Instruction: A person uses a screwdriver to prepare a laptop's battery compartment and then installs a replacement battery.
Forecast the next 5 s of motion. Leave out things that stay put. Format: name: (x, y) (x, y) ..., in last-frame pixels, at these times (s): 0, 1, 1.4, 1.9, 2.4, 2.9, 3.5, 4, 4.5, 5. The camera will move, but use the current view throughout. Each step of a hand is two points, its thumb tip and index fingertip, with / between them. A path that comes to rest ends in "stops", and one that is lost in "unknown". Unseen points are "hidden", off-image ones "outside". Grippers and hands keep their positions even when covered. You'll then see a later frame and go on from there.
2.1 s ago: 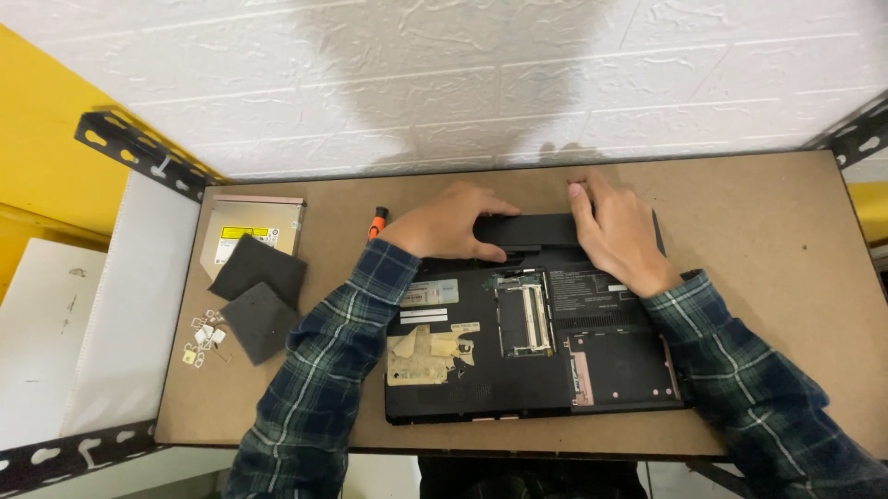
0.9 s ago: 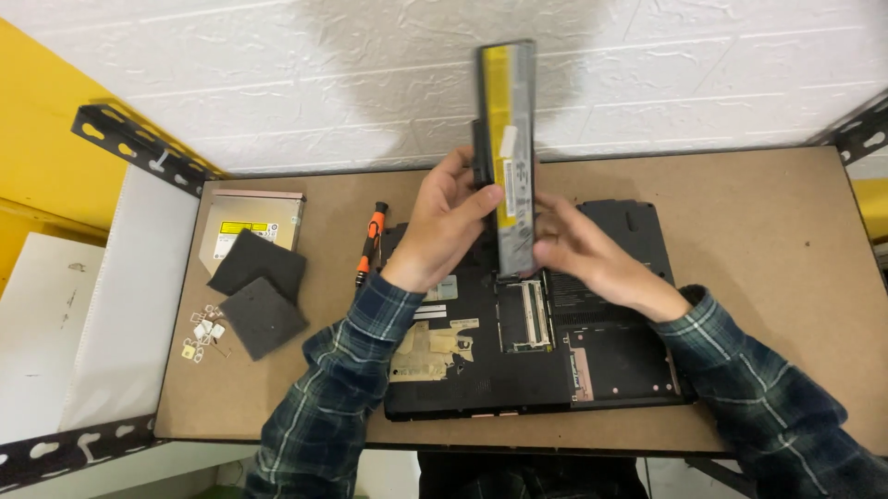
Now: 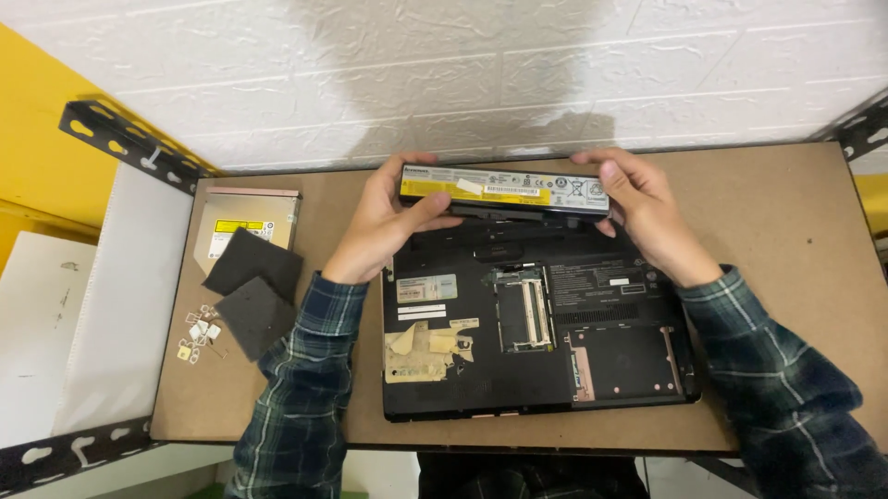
long black laptop battery: (504, 193) (497, 205) (497, 215) (495, 217) (495, 203) (493, 208) (491, 212) (516, 229) (540, 226) (492, 208)
left hand: (447, 198)/(436, 155) (442, 229)/(436, 188) (444, 238)/(444, 199) (433, 221)/(444, 203) (426, 194)/(439, 181) (429, 198)/(438, 185) (428, 201)/(435, 186) (493, 252)/(496, 228) (505, 328)/(521, 226) (456, 251)/(485, 152)
right hand: (605, 160)/(577, 156) (568, 210)/(561, 176) (566, 215)/(557, 184) (562, 212)/(553, 190) (562, 206)/(555, 166) (551, 214)/(551, 195) (557, 205)/(550, 188) (582, 176)/(578, 147) (600, 223)/(598, 142) (533, 247)/(534, 197)

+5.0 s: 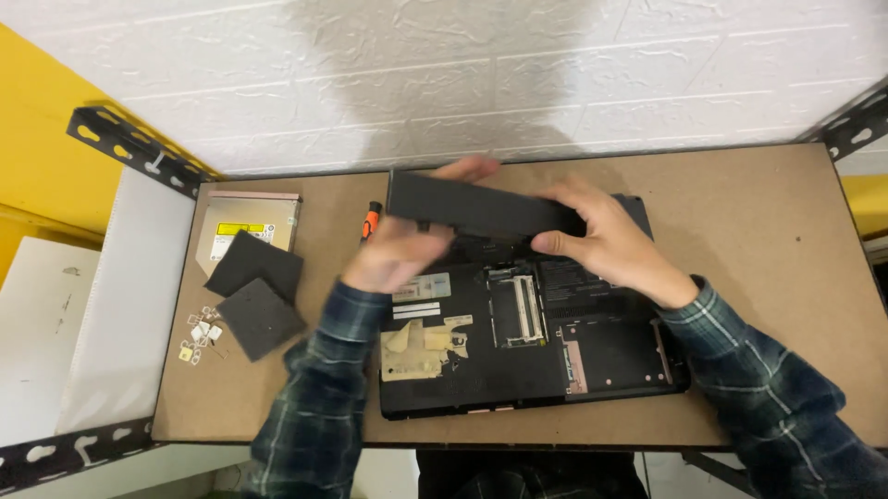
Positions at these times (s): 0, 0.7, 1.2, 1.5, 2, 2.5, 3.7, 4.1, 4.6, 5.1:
left hand: (450, 247)/(478, 153) (425, 211)/(435, 189) (443, 229)/(436, 188) (439, 224)/(443, 198) (438, 220)/(452, 199) (443, 221)/(453, 197) (448, 202)/(451, 194) (446, 202)/(450, 194) (445, 204)/(449, 195) (451, 213)/(450, 207)
right hand: (527, 246)/(527, 197) (525, 209)/(517, 174) (525, 221)/(520, 171) (526, 225)/(520, 177) (532, 217)/(526, 195) (534, 219)/(527, 198) (558, 184)/(543, 166) (556, 185)/(548, 159) (549, 196)/(540, 174) (552, 195)/(543, 177)

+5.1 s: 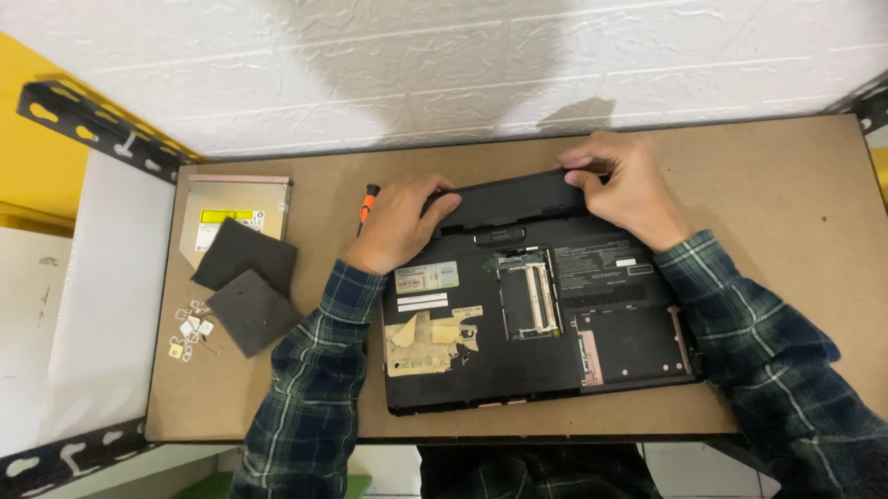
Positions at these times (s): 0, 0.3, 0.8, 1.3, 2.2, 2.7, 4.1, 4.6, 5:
long black laptop battery: (505, 201) (493, 203) (491, 197) (493, 193) (494, 189) (481, 260) (500, 206) (493, 214) (490, 217)
left hand: (456, 196)/(454, 189) (428, 221)/(450, 181) (423, 209)/(436, 171) (423, 201)/(436, 166) (423, 196)/(415, 147) (381, 254)/(376, 242) (437, 236)/(444, 190) (426, 236)/(437, 195) (428, 242)/(437, 203)
right hand: (565, 174)/(556, 156) (561, 174)/(560, 160) (562, 172)/(563, 158) (564, 171)/(562, 156) (566, 208)/(551, 186) (606, 246)/(561, 249) (563, 210)/(554, 184) (553, 227)/(547, 197) (551, 223)/(542, 202)

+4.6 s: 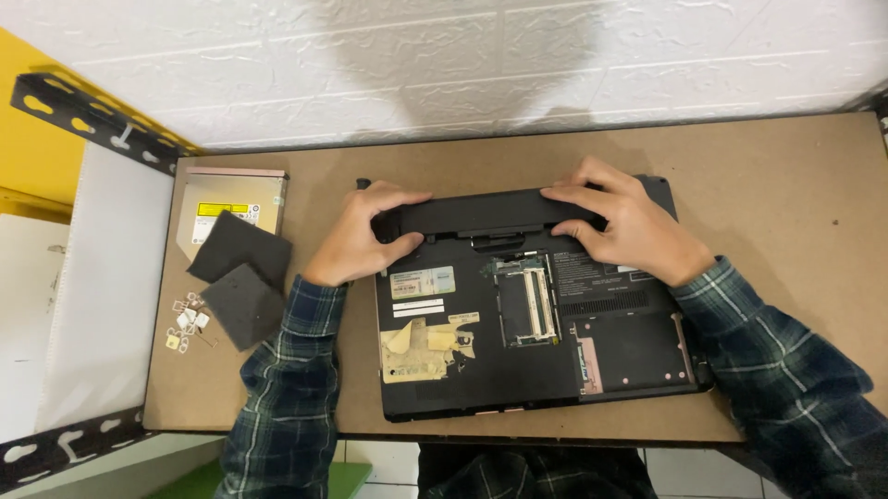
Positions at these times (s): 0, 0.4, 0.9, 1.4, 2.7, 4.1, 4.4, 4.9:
left hand: (420, 235)/(432, 193) (422, 241)/(432, 201) (446, 227)/(442, 190) (432, 218)/(432, 190) (435, 215)/(442, 196) (454, 238)/(448, 201) (455, 241)/(449, 209) (454, 241)/(448, 213)
right hand: (550, 227)/(545, 197) (549, 224)/(540, 202) (547, 219)/(544, 188) (548, 218)/(545, 183) (572, 203)/(562, 174) (552, 216)/(555, 175) (549, 219)/(550, 185) (551, 215)/(547, 184)

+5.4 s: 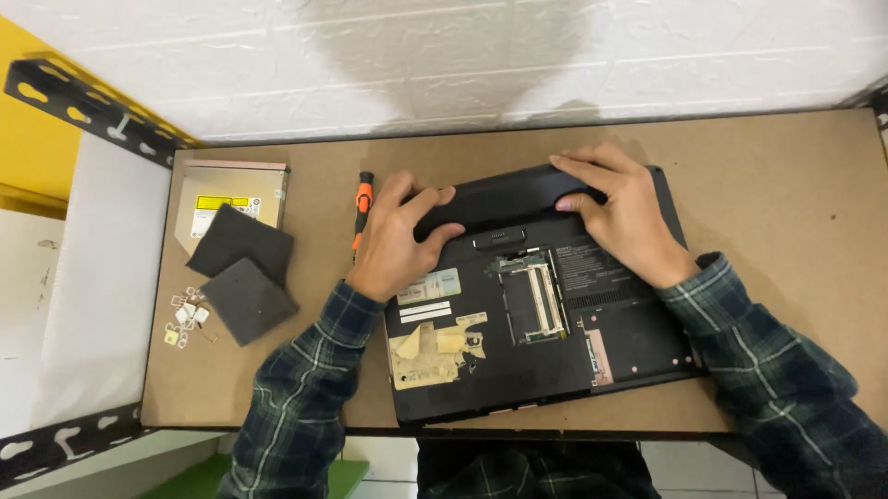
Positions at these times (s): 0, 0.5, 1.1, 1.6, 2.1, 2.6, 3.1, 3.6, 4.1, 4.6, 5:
long black laptop battery: (502, 197) (504, 192) (506, 204) (506, 208) (512, 215) (510, 216) (514, 203) (514, 200) (514, 203) (507, 202) (506, 197)
left hand: (461, 225)/(449, 196) (458, 222)/(448, 195) (456, 221)/(451, 207) (464, 226)/(448, 210) (473, 248)/(463, 204) (479, 249)/(471, 200) (489, 228)/(473, 174) (492, 226)/(474, 178) (463, 181)/(472, 173) (447, 205)/(451, 183) (449, 215)/(452, 180)
right hand: (553, 202)/(550, 159) (579, 191)/(549, 154) (573, 195)/(551, 173) (566, 187)/(546, 179) (539, 226)/(545, 181) (536, 229)/(550, 187) (551, 218)/(562, 174) (556, 217)/(564, 173) (561, 213)/(567, 170) (570, 198)/(569, 176) (558, 212)/(567, 175)

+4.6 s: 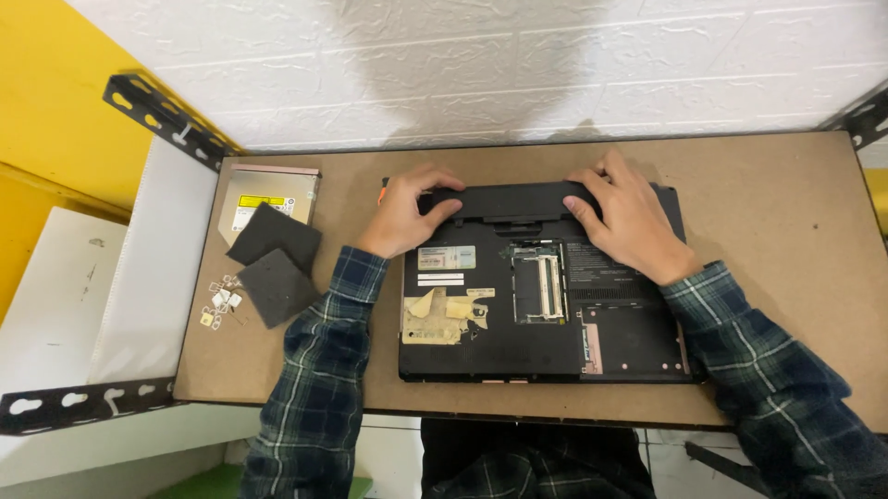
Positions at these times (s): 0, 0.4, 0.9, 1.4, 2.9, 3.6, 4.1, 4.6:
long black laptop battery: (513, 202) (513, 199) (514, 202) (519, 201) (537, 182) (769, 272) (740, 270) (750, 284)
left hand: (459, 203)/(464, 184) (461, 213)/(465, 182) (462, 219)/(459, 191) (484, 217)/(472, 162) (514, 187)/(517, 155) (377, 232)/(373, 209) (373, 230)/(370, 212) (354, 226)/(348, 206)
right hand: (569, 199)/(569, 182) (559, 213)/(567, 182) (561, 214)/(566, 180) (559, 222)/(568, 177) (567, 199)/(562, 167) (796, 301)/(790, 298) (770, 310)/(779, 321) unknown

